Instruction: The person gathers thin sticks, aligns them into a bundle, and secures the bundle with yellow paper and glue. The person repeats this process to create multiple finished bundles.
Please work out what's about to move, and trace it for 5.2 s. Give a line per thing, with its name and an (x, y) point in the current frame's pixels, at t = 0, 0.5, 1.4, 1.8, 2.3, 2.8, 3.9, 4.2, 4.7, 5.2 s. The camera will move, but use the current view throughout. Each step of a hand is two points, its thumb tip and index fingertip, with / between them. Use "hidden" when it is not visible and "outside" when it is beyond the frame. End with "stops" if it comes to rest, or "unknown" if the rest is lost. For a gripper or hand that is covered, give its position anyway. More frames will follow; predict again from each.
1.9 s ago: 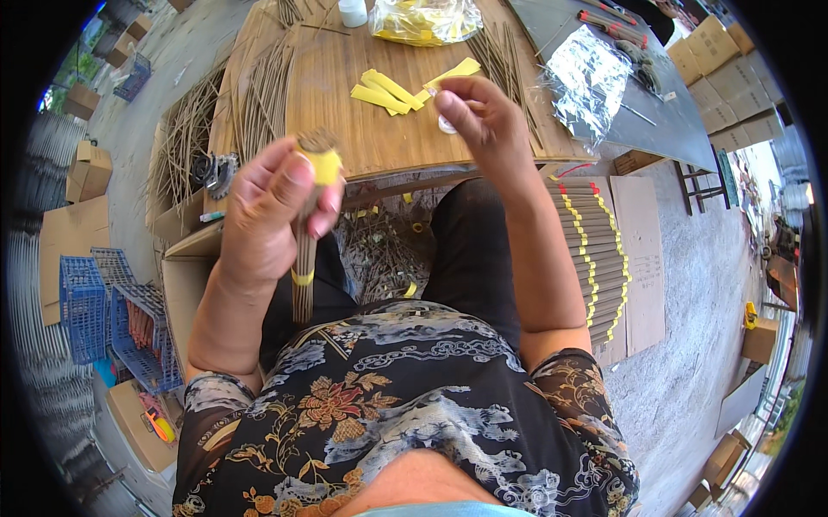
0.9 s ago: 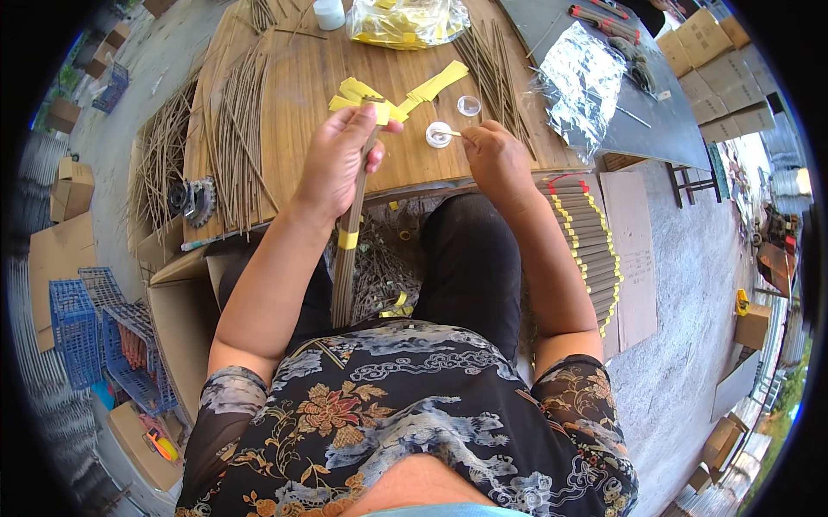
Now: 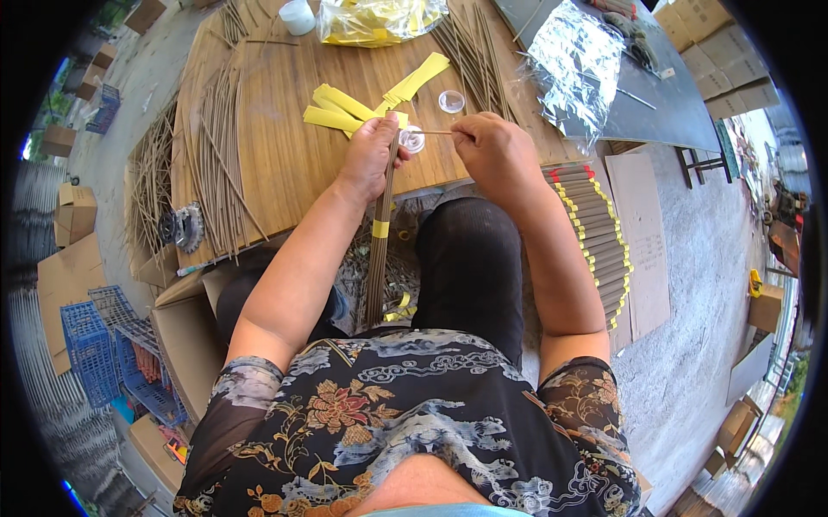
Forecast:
stick bundle with yellow paper bands: (382, 220) (362, 233) (303, 317) (292, 332) (286, 324) (292, 313) (289, 264) (283, 280) (288, 325) (293, 373)
flat glue applicator stick: (437, 132) (441, 132) (297, 200) (269, 211) (300, 217) (299, 205) (398, 129) (400, 124) (399, 179) (399, 179)
left hand: (394, 113)/(406, 124) (341, 112)/(370, 116) (207, 199)/(263, 165) (187, 217)/(247, 185) (178, 211)/(228, 193) (192, 195)/(242, 188) (245, 165)/(270, 154) (233, 179)/(263, 168) (228, 241)/(266, 197) (205, 296)/(268, 264)
right hand: (462, 135)/(461, 135) (482, 146)/(470, 146) (375, 240)/(365, 203) (353, 251)/(339, 213) (370, 252)/(352, 214) (365, 243)/(351, 206) (425, 143)/(423, 136) (427, 142)/(421, 133) (247, 252)/(241, 183) (264, 297)/(230, 249)

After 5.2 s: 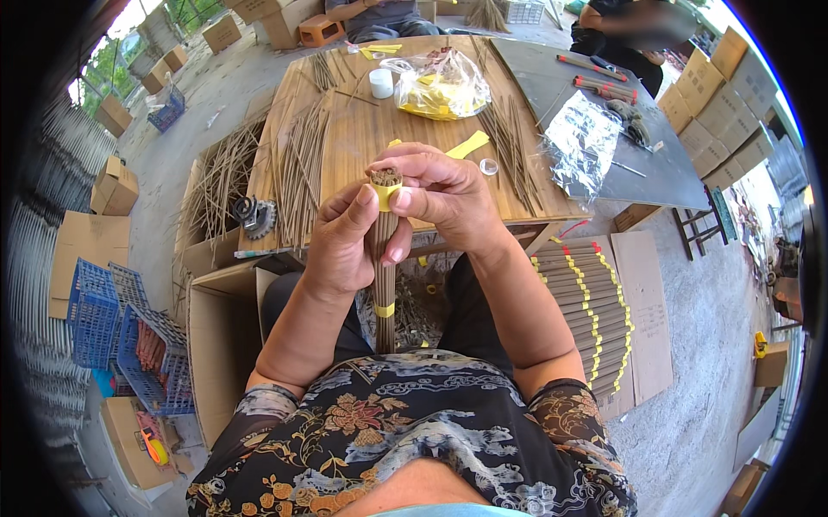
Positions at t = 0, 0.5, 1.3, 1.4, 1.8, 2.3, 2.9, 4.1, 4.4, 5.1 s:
stick bundle with yellow paper bands: (384, 268) (382, 264) (381, 259) (381, 261) (378, 276) (345, 276) (323, 278) (313, 246) (314, 262) (317, 237)
left hand: (358, 188)/(401, 185) (356, 178)/(395, 189) (359, 173)/(406, 167) (357, 175)/(407, 170) (354, 179)/(406, 180) (268, 193)/(307, 164) (268, 222)/(276, 208) (244, 264)/(302, 211) (308, 275)/(340, 257) (339, 240)/(350, 242)
right hand: (393, 202)/(380, 172) (399, 187)/(383, 167) (388, 192)/(375, 167) (391, 194)/(376, 168) (391, 193)/(374, 164) (347, 302)/(331, 271) (333, 295)/(340, 279) (336, 325)/(348, 325) (334, 329)/(361, 338) (347, 284)/(365, 271)

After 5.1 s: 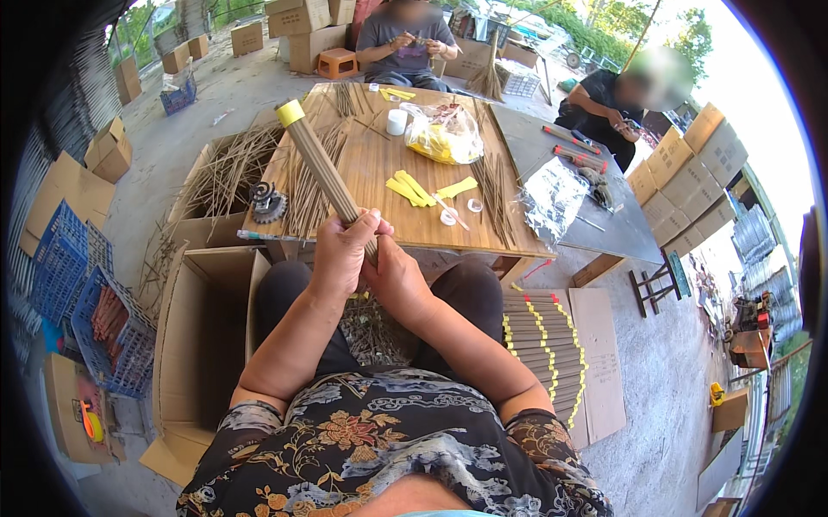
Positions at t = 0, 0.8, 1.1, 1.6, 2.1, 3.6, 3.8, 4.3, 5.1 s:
stick bundle with yellow paper bands: (349, 213) (408, 234) (448, 209) (388, 246) (375, 232) (366, 195) (363, 196) (356, 199) (326, 196)
left hand: (373, 215)/(378, 221) (367, 184)/(410, 199) (380, 229)/(393, 248) (380, 153)/(393, 156) (363, 137)/(378, 144) (364, 175)/(378, 181) (362, 173)/(376, 181) (354, 167)/(365, 176) (304, 164)/(318, 168)
right hand: (361, 261)/(377, 254) (379, 256)/(417, 185) (421, 204)/(423, 191) (364, 257)/(365, 258) (349, 238)/(361, 245) (378, 150)/(374, 145) (376, 151)/(371, 147) (365, 155)/(359, 150) (369, 252)/(372, 261)

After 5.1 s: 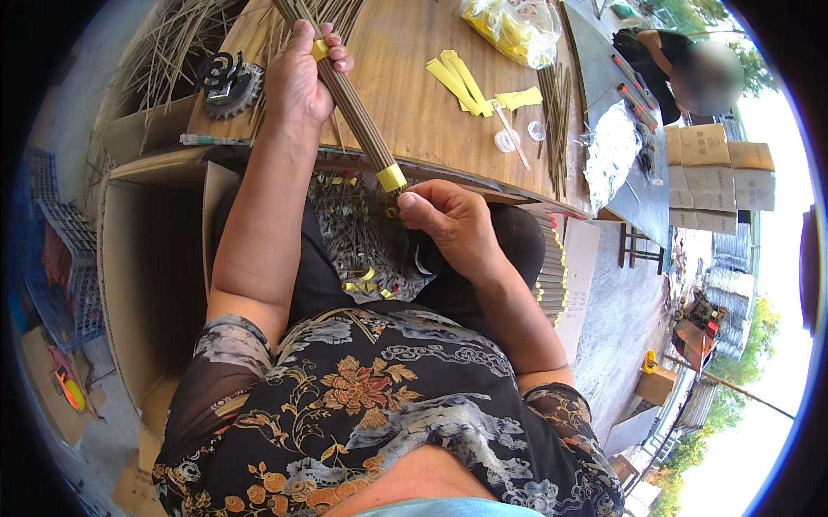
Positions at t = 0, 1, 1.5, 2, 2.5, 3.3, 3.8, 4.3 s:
stick bundle with yellow paper bands: (334, 78) (303, 77) (224, 77) (214, 80) (220, 73) (320, 73) (353, 97) (357, 102)
single thin brown stick: hidden hidden hidden hidden (322, 65) outside outside outside
left hand: (301, 22)/(327, 30) (264, 26)/(294, 28) (167, 48)/(197, 38) (158, 55)/(187, 39) (172, 41)/(207, 28) (311, 29)/(349, 39) (348, 44)/(385, 68) (354, 49)/(390, 73)
right hand: (404, 199)/(402, 205) (429, 253)/(422, 251) (488, 277)/(485, 276) (425, 194)/(433, 193) (325, 62)/(349, 61) outside outside outside

